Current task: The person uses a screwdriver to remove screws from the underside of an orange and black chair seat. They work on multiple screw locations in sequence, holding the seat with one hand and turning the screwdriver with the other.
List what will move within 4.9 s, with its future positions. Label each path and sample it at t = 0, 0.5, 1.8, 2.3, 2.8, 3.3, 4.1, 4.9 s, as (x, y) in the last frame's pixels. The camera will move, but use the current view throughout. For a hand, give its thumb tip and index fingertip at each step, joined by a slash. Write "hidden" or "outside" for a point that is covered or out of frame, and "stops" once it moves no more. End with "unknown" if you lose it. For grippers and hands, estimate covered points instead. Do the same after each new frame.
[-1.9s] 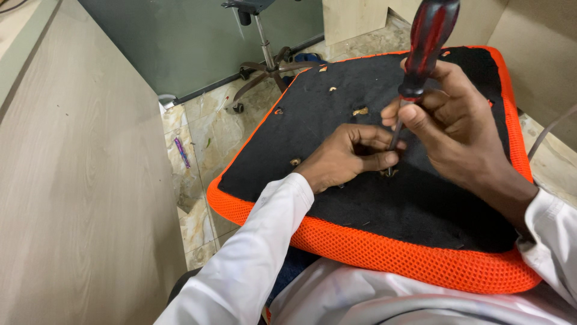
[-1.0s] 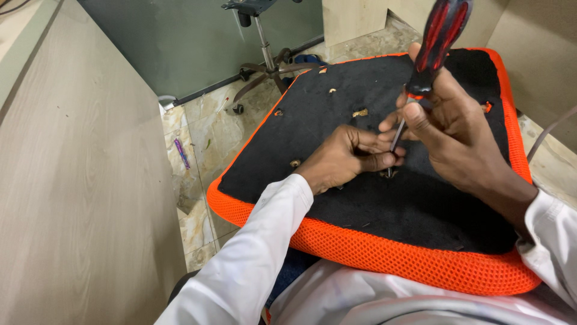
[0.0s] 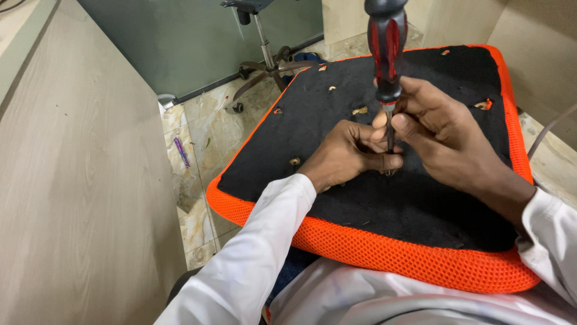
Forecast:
red and black screwdriver: (388, 77) (406, 71) (448, 78) (445, 87) (450, 91) (463, 90) (411, 92) (405, 89)
orange and black chair seat: (374, 162) (374, 163) (372, 163) (372, 162) (368, 162) (364, 160) stops
left hand: (398, 162)/(387, 158) (401, 170)/(386, 161) (395, 191)/(400, 176) (397, 199)/(406, 183) (399, 189)/(398, 173) (389, 178)/(388, 168) (387, 174)/(387, 159) (372, 166)/(380, 163)
right hand: (395, 122)/(381, 84) (393, 123)/(385, 81) (420, 116)/(442, 79) (416, 120)/(438, 71) (419, 125)/(443, 78) (426, 123)/(455, 76) (391, 139)/(408, 89) (383, 126)/(406, 91)

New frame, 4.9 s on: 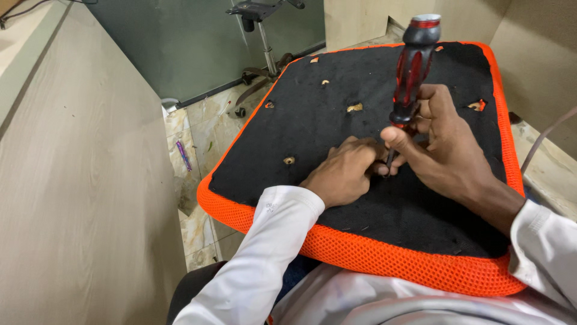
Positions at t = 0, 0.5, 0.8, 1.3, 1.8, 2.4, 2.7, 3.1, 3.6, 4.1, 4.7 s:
left hand: (373, 170)/(382, 167) (393, 176)/(384, 167) (390, 180)/(376, 171) (399, 172)/(393, 163) (396, 173)/(393, 165) (397, 174)/(398, 162) (396, 176)/(395, 165) (396, 177)/(390, 168) (396, 178)/(389, 170) (397, 177)/(397, 165) (394, 177)/(385, 170)
right hand: (385, 131)/(408, 97) (389, 134)/(399, 102) (392, 141)/(404, 102) (394, 137)/(397, 100) (397, 132)/(402, 91) (404, 124)/(403, 92) (396, 136)/(398, 96) (394, 139)/(395, 103) (397, 134)/(395, 106) (407, 128)/(406, 97) (394, 135)/(403, 94)

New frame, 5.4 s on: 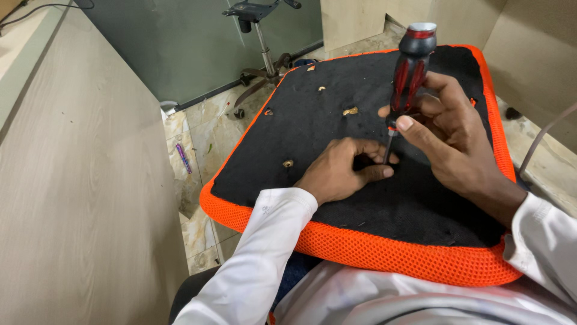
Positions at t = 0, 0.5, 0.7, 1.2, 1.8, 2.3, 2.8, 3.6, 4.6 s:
red and black screwdriver: (403, 96) (402, 94) (396, 96) (386, 100) (384, 98) (405, 96) (396, 96) (398, 95) (400, 94)
left hand: (390, 174)/(391, 162) (393, 169)/(396, 157) (393, 169)/(392, 161) (390, 169)/(389, 163) (393, 170)/(391, 159) (394, 171)/(396, 161) (390, 173)/(391, 166) (391, 175)/(387, 166) (395, 172)/(377, 169)
right hand: (404, 124)/(409, 83) (402, 125)/(398, 86) (393, 129)/(389, 98) (387, 137)/(385, 112) (386, 136)/(386, 96) (397, 116)/(388, 96) (372, 128)/(383, 77) (392, 122)/(392, 102) (400, 118)/(398, 89)

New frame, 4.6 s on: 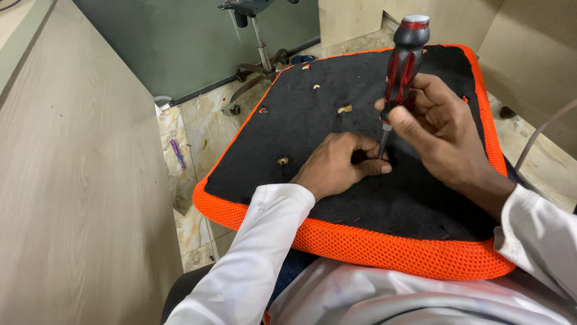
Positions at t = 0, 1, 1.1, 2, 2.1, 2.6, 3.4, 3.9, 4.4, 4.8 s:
red and black screwdriver: (397, 89) (386, 96) (391, 94) (393, 96) (395, 95) (400, 93) (391, 91) (385, 94) (400, 88) (406, 96)
left hand: (391, 169)/(373, 166) (388, 170)/(369, 167) (388, 171)/(368, 168) (390, 168)/(376, 165) (391, 167)/(371, 168) (389, 171)/(375, 167) (389, 165)/(387, 159) (387, 171)/(375, 166) (387, 172)/(379, 156) (385, 173)/(378, 161)
right hand: (396, 114)/(394, 85) (384, 127)/(385, 94) (385, 123)/(386, 93) (381, 128)/(387, 100) (383, 127)/(388, 101) (383, 124)/(391, 100) (387, 125)/(388, 85) (381, 130)/(381, 95) (396, 113)/(385, 101) (392, 120)/(388, 115)

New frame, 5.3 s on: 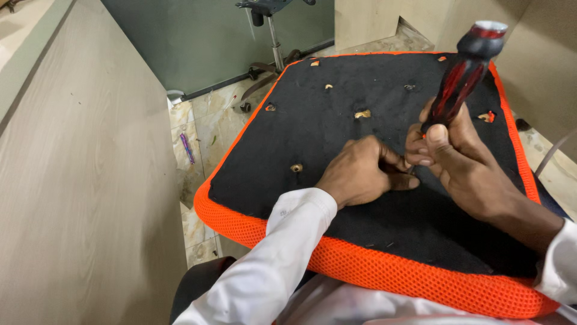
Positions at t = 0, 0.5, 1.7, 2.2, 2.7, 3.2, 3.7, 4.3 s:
red and black screwdriver: (448, 101) (441, 104) (439, 112) (440, 115) (441, 114) (431, 113) (421, 117) (427, 107)
left hand: (415, 187)/(407, 174) (409, 184)/(406, 166) (410, 185)/(403, 175) (410, 186)/(404, 175) (416, 183)/(410, 172) (415, 182)/(410, 171) (411, 182)/(394, 179) (414, 179)/(400, 175)
right hand: (432, 125)/(423, 125) (423, 137)/(422, 126) (417, 147)/(414, 128) (417, 151)/(415, 122) (413, 152)/(412, 126) (419, 152)/(422, 117) (414, 155)/(421, 118) (414, 150)/(415, 112)

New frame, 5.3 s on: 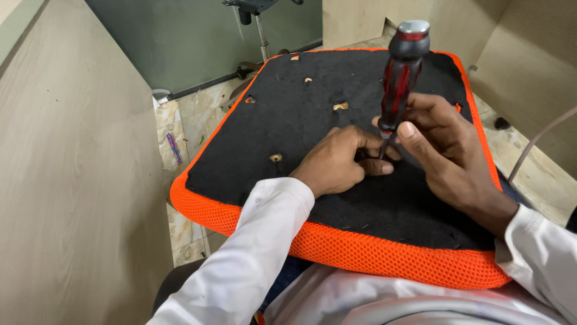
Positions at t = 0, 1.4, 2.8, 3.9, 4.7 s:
red and black screwdriver: (395, 99) (412, 97) (411, 94) (396, 97) (397, 102)
left hand: (393, 168)/(394, 159) (395, 165)/(389, 162) (392, 165)/(392, 157) (387, 170)/(381, 164) (392, 172)/(380, 171)
right hand: (408, 133)/(397, 108) (398, 134)/(394, 101) (396, 136)/(395, 103) (392, 143)/(389, 108) (387, 149)/(385, 110)

